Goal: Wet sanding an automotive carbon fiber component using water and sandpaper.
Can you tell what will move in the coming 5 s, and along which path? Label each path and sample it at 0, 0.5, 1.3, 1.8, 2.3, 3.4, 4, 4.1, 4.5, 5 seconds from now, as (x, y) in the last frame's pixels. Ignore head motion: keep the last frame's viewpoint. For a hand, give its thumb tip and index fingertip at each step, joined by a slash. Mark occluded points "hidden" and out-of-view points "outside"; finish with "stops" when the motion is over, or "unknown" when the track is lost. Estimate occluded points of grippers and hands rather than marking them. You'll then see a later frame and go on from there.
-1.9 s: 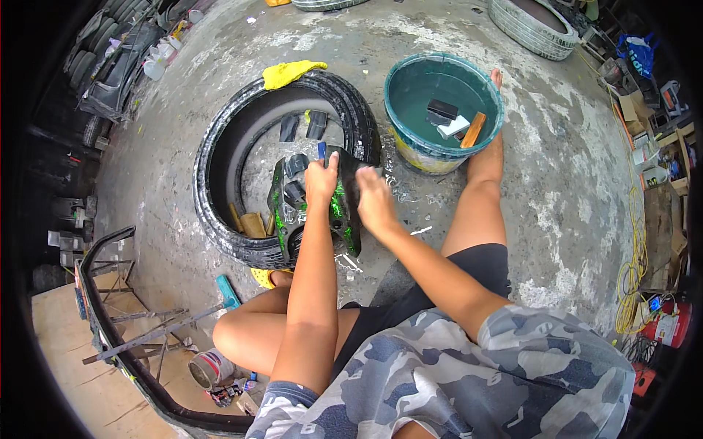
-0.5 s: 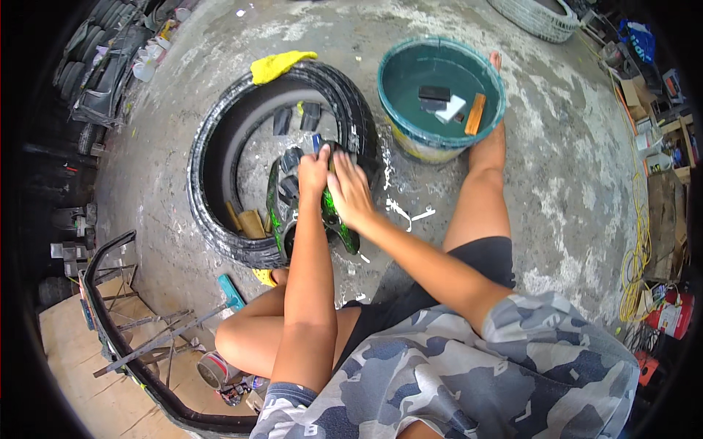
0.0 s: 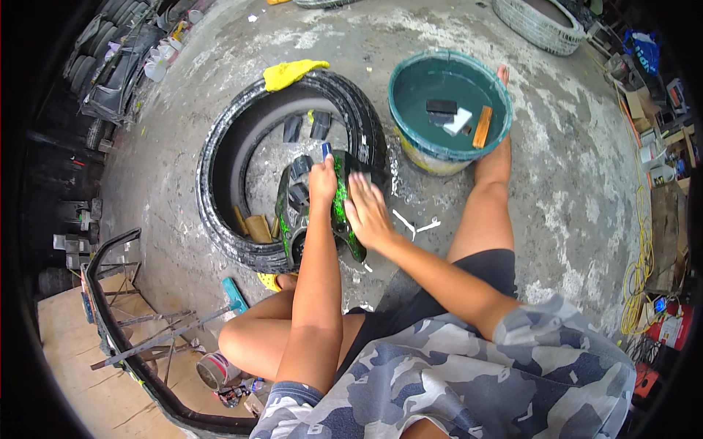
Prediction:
left hand: (329, 153)/(331, 170) (334, 150)/(335, 168) (329, 154)/(330, 171) (330, 152)/(332, 171) (335, 151)/(335, 167) (309, 151)/(335, 159) (314, 146)/(339, 152) (307, 151)/(335, 157) (316, 148)/(335, 171) (342, 154)/(338, 178)
right hand: (345, 196)/(354, 171) (340, 166)/(354, 149) (336, 193)/(351, 166) (338, 195)/(358, 168) (342, 179)/(361, 161) (329, 179)/(338, 154) (332, 162)/(341, 148) (329, 177)/(337, 156) (332, 190)/(346, 163) (342, 199)/(359, 169)

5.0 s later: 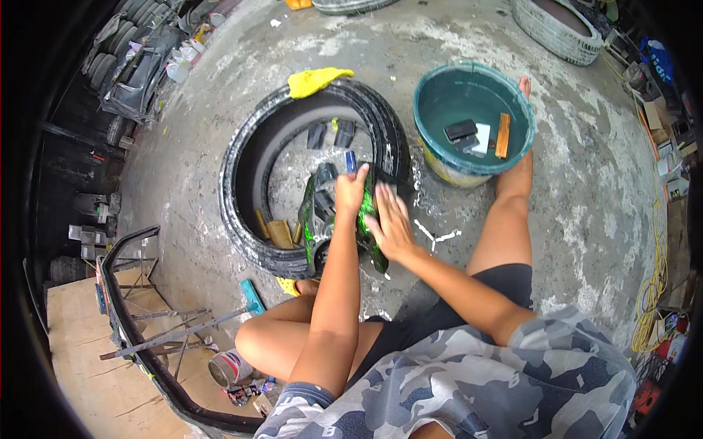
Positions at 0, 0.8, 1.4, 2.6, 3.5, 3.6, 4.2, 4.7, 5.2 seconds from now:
black and green carbon fiber part: (346, 218) (350, 216) (348, 216) (322, 234) (325, 238) (327, 239) (333, 231) (328, 236) (319, 240)
left hand: (367, 164)/(362, 187) (374, 163)/(365, 177) (367, 168)/(359, 184) (327, 195)/(340, 210) (331, 196)/(346, 211) (331, 197)/(345, 211) (328, 202)/(342, 205) (329, 208)/(333, 204) (322, 203)/(337, 212)
right hand: (365, 209)/(383, 179) (369, 179)/(388, 164) (369, 224)/(384, 195) (355, 220)/(351, 195) (353, 190)/(359, 171) (355, 211)/(360, 188) (345, 180)/(355, 180) (333, 176)/(337, 181) (331, 215)/(342, 191)

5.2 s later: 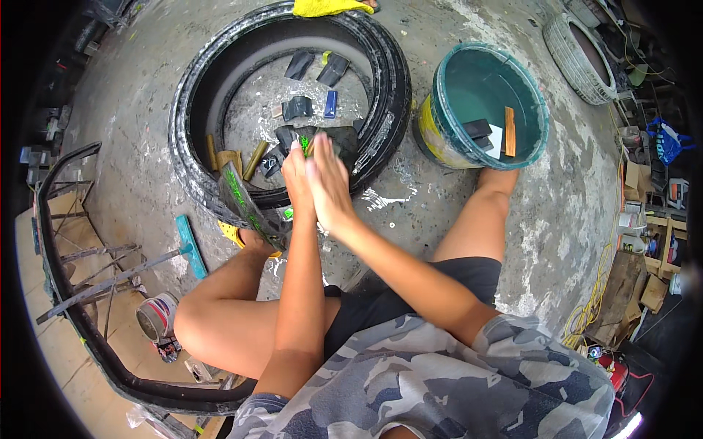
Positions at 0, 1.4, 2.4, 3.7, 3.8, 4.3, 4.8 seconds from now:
gray sandpaper sheet: hidden (328, 110) (485, 95) (380, 128) (374, 125) (347, 137) (353, 127)
left hand: (302, 140)/(313, 154) (305, 135)/(315, 145) (331, 131)/(326, 150) unknown
right hand: (315, 158)/(330, 131) (326, 113)/(324, 108) (485, 100)/(473, 87) (378, 122)/(376, 127) (370, 122)/(373, 124) (339, 155)/(338, 132) (337, 148)/(335, 125)

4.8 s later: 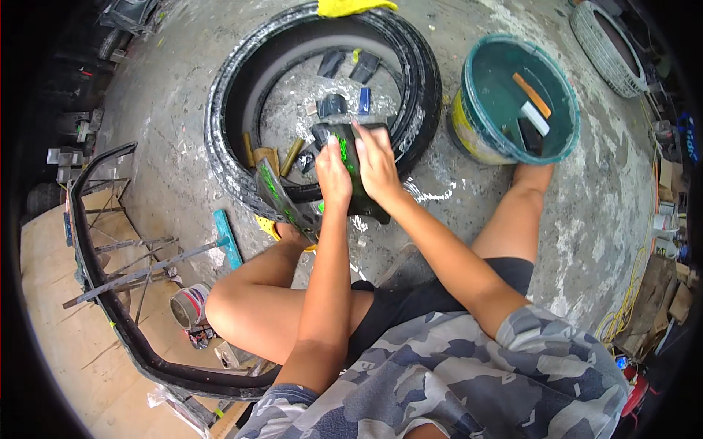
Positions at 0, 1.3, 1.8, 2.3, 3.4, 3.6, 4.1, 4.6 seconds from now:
gray sandpaper sheet: (372, 128) (371, 130) (373, 135) (373, 145) (531, 114) (526, 116) (427, 110) (384, 145)
white sanding block: (535, 119) (535, 119) (535, 119) (535, 119) (535, 116) (531, 116) (390, 155) (332, 211)
left hand: (328, 138)/(341, 156) (329, 135)/(337, 157) (332, 136)/(339, 157) (333, 135)/(341, 157) (346, 130)/(335, 136) (345, 136)/(326, 137) (371, 144)/(358, 130) (370, 146)/(365, 128)
right hand: (359, 150)/(355, 128) (363, 149)/(355, 130) (365, 157)/(357, 138) (370, 157)/(363, 137) (539, 108)/(538, 106) (529, 110)/(528, 106) (435, 104)/(432, 88) (390, 134)/(386, 112)

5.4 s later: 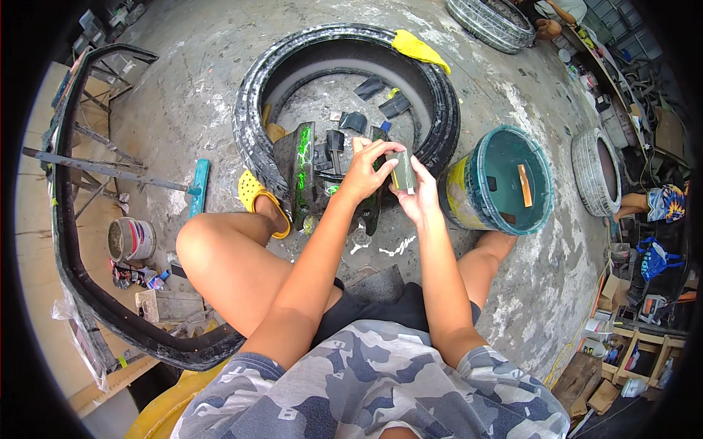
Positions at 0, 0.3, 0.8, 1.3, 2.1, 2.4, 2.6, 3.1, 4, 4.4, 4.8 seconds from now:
gray sandpaper sheet: (401, 170) (401, 175) (405, 172) (390, 170) (394, 158) (397, 179) (393, 144) (396, 170) (408, 152) (396, 164) (408, 157)
white sanding block: (402, 173) (404, 179) (406, 172) (398, 171) (400, 156) (403, 176) (398, 141) (400, 168) (410, 148) (399, 161) (411, 154)
left hand: (396, 164)/(400, 151) (396, 165)/(399, 153) (392, 160)/(384, 144) (382, 145)/(374, 141) (381, 150)/(366, 145) (381, 150)/(371, 147) (381, 147)/(375, 146) stops
right hand: (415, 158)/(404, 151) (412, 163)/(399, 158) (410, 164)/(403, 157) (394, 166)/(404, 153) (397, 153)/(405, 140) (397, 172)/(405, 156) (396, 148)/(403, 133) (398, 166)/(407, 152) (407, 151)/(416, 139) (403, 159)/(414, 145) (410, 156)/(420, 142)

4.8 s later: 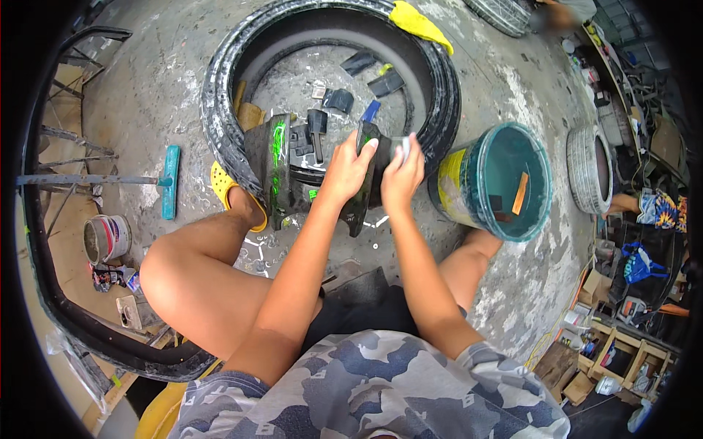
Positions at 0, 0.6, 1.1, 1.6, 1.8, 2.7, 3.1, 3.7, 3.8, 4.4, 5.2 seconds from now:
gray sandpaper sheet: (400, 150) (387, 164) (387, 133) (382, 150) (383, 148) (389, 123) (386, 119) (378, 163) (382, 163) (397, 133) (396, 144)
white sanding block: (404, 150) (393, 167) (392, 135) (387, 153) (387, 151) (393, 124) (390, 119) (382, 165) (387, 165) (401, 132) (399, 143)
left hand: (374, 141)/(367, 138) (372, 141)/(366, 138) (368, 141)/(363, 138) (365, 141)/(359, 139) (364, 139)/(357, 136) (357, 136)/(354, 133) (374, 140)/(366, 136) (364, 145)/(362, 140) (363, 144)/(359, 138) (370, 142)/(366, 137) (376, 134)/(361, 122)
right hand: (402, 149)/(414, 134) (390, 159)/(402, 145) (390, 136)/(398, 124) (382, 150)/(390, 137) (382, 146)/(390, 135) (385, 128)/(394, 118) (387, 126)/(397, 112) (382, 156)/(390, 143) (386, 156)/(392, 141) (394, 138)/(402, 126) (393, 148)/(404, 135)

